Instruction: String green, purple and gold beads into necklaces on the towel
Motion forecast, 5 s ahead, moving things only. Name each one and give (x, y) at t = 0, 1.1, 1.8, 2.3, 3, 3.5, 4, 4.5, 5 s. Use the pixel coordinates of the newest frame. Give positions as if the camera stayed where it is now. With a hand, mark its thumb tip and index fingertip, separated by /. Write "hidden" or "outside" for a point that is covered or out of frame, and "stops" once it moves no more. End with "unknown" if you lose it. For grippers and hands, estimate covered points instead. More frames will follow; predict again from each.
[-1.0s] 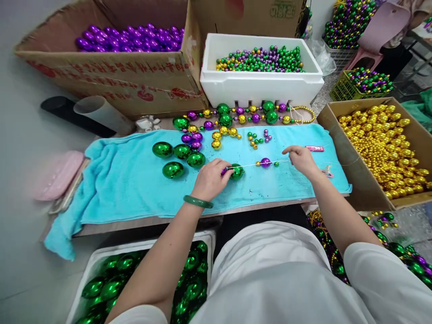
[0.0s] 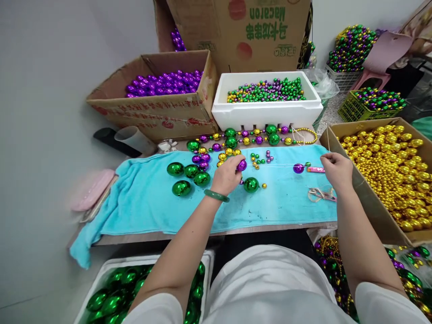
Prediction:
long threading needle: (328, 140) (328, 140) hidden hidden (327, 136) (296, 152) (272, 183) (262, 181) (256, 180)
partly strung bead necklace: (260, 182) (286, 170) (283, 170) stops
small gold bead: (243, 157) (243, 157) (243, 157) (243, 157) (243, 156) (243, 155) (231, 163) (228, 165) (242, 173)
left hand: (238, 171)/(246, 159) (241, 179)/(247, 171) (257, 190)/(254, 180) (245, 178)/(251, 169) (242, 158)/(243, 158) (244, 158)/(245, 157) (230, 164)/(233, 158) (229, 168)/(227, 160) (238, 177)/(232, 161)
right hand: (323, 159)/(321, 159) (324, 159)/(320, 156) (355, 147)/(358, 144) unknown

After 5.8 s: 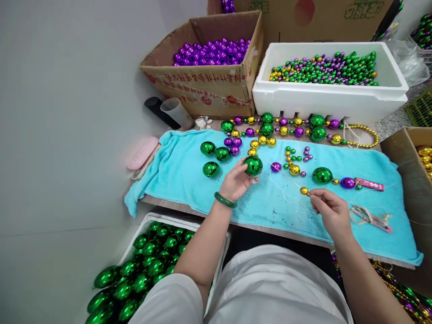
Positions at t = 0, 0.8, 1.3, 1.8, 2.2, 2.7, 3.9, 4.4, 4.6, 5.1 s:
long threading needle: (293, 182) (291, 183) (289, 188) (290, 190) (279, 182) (284, 178) (289, 166) (283, 167) stops
small gold bead: (304, 191) (305, 193) (301, 193) (298, 194) (299, 194) (311, 197) (314, 187) (306, 187) stops
large green bead: (252, 166) (253, 166) (269, 178) (275, 182) (287, 187) (299, 188) (301, 176) (293, 176) stops
small light purple bead: hidden hidden hidden hidden hidden hidden (278, 148) (270, 155) (282, 169) (282, 167)
left hand: (248, 166)/(251, 160) (249, 165)/(256, 158) (271, 187)/(274, 165) (282, 193)/(281, 169) (283, 199)/(285, 171) (282, 154)/(286, 153) (278, 151)/(277, 146) (276, 162)/(270, 152) (271, 164)/(267, 148) (259, 156)/(254, 149)
right hand: (311, 196)/(307, 196) (313, 198)/(310, 198) (306, 196)/(304, 197) (302, 197)/(300, 198) (300, 195)/(300, 197) (312, 196)/(311, 198) (319, 191)/(318, 194) (310, 191)/(309, 194) stops

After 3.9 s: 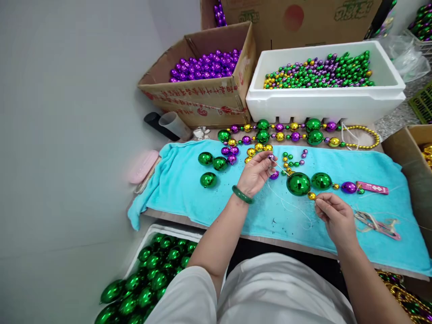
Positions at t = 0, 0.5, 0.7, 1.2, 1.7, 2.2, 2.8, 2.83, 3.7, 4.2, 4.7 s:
long threading needle: (286, 174) (279, 175) (280, 177) (279, 175) (277, 178) (273, 179) (272, 185) (272, 186) (273, 193) (277, 195) (273, 195)
small gold bead: (312, 195) (304, 196) (300, 195) (301, 196) (299, 196) (297, 194) (293, 200) (294, 201) (290, 206) hidden hidden
large green bead: (298, 184) (290, 184) (290, 186) (290, 185) (285, 185) (284, 185) (280, 192) (281, 193) (280, 198) (282, 200) (278, 200)
small light purple bead: (272, 157) (264, 165) (280, 177) (279, 175) (277, 177) (275, 178) (268, 183) (269, 184) (270, 191) (276, 194) (272, 193)
medium gold bead: (248, 160) (248, 160) (248, 160) (248, 161) (251, 167) (247, 168) (253, 176) (253, 176) (251, 185) (255, 188) (250, 185)
left hand: (273, 160)/(272, 155) (270, 172)/(264, 162) (266, 173)/(261, 158) (256, 164)/(252, 157) (246, 169)/(249, 159) (244, 172)/(247, 160) (251, 179)/(251, 170) (251, 180)/(250, 171) (250, 189)/(252, 177) (253, 192)/(257, 177) (247, 185)/(253, 173)
right hand: (317, 200)/(317, 202) (308, 199)/(308, 202) (303, 198)/(304, 200) (305, 199)/(305, 201) (303, 198)/(303, 201) (301, 199)/(302, 199) (294, 201)/(295, 197) (295, 202)/(296, 196) (289, 206)/(291, 202) (288, 208)/(288, 205) (285, 210)/(286, 206)

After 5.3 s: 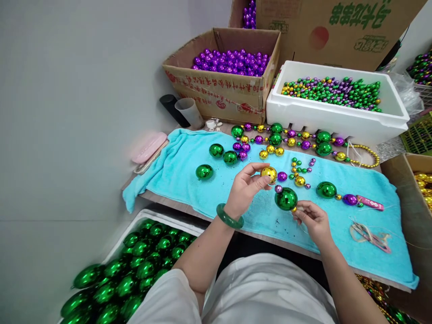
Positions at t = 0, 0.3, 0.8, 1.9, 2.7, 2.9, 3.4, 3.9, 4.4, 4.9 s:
long threading needle: (281, 193) (284, 193) (285, 191) (285, 193) (279, 186) (275, 186) (270, 181) (268, 180) (267, 179) (272, 181)
small gold bead: (294, 209) (297, 208) (300, 208) (298, 208) (292, 201) (299, 201) hidden hidden hidden hidden
small light purple bead: (279, 189) (281, 190) (282, 188) (282, 190) (278, 185) (282, 191) (277, 196) (271, 202) (264, 209) (264, 209)
medium gold bead: (269, 176) (270, 176) (270, 175) (275, 180) (265, 170) (259, 168) (249, 163) (245, 161) (246, 163) (247, 170)
left hand: (271, 177)/(270, 167) (270, 177)/(271, 167) (267, 174)/(273, 165) (270, 185)/(279, 170) (262, 169)/(266, 160) (256, 165)/(259, 158) (244, 162)/(249, 155) (240, 160)/(246, 154) (241, 162)/(246, 152) (246, 175)/(249, 159)
right hand: (296, 211)/(295, 207) (299, 210)/(298, 206) (302, 210)/(300, 205) (299, 207)/(298, 209) (295, 205)/(294, 199) (300, 200)/(299, 196) (280, 189)/(276, 188) (280, 190)/(276, 189) (281, 191)/(276, 190) (283, 192)/(279, 193)

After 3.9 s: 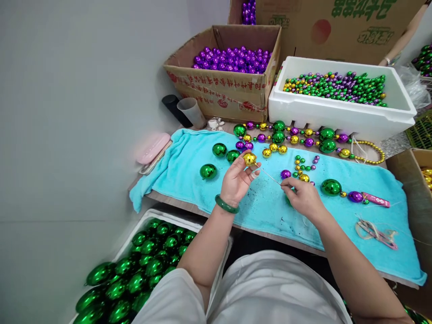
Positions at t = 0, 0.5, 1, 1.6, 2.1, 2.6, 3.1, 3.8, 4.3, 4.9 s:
long threading needle: (272, 178) (271, 177) (276, 179) (277, 184) (275, 183) (276, 184) (277, 183) (281, 188) stops
small light purple bead: (277, 200) (270, 208) stops
medium gold bead: (249, 159) (250, 161) (252, 168) (251, 173) (250, 169) (251, 168) (250, 169) (254, 180) (249, 171) (252, 176)
left hand: (244, 158)/(249, 153) (245, 161)/(250, 151) (251, 173)/(253, 157) (249, 176)/(254, 161) (249, 169)/(251, 161) (244, 168)/(254, 155) (252, 173)/(253, 158) (252, 189)/(256, 167) (245, 172)/(252, 160) (250, 181)/(252, 163)
right hand: (285, 188)/(280, 187) (285, 189)/(281, 188) (287, 190)/(283, 190) (288, 193)/(283, 192) (285, 195)/(281, 195) (285, 196)/(281, 197) (289, 196)/(284, 196) stops

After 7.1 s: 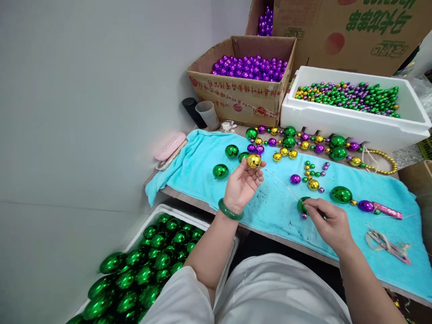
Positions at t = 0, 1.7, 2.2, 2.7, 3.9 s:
long threading needle: (285, 186) (293, 169) (326, 140) (337, 122) (396, 81)
large green bead: (303, 206) (303, 206) (303, 206) (303, 206) (319, 188)
small light purple bead: (304, 216) (304, 216) (304, 216) (304, 216) (324, 184)
medium gold bead: (254, 161) (298, 186) (322, 163) (332, 149) (373, 124)
left hand: (246, 158)/(257, 161) (284, 190)/(286, 176) unknown
right hand: (307, 208)/(302, 207) (302, 197)/(301, 196) (319, 178)/(321, 176) (327, 165)/(330, 167) (362, 148)/(362, 150)

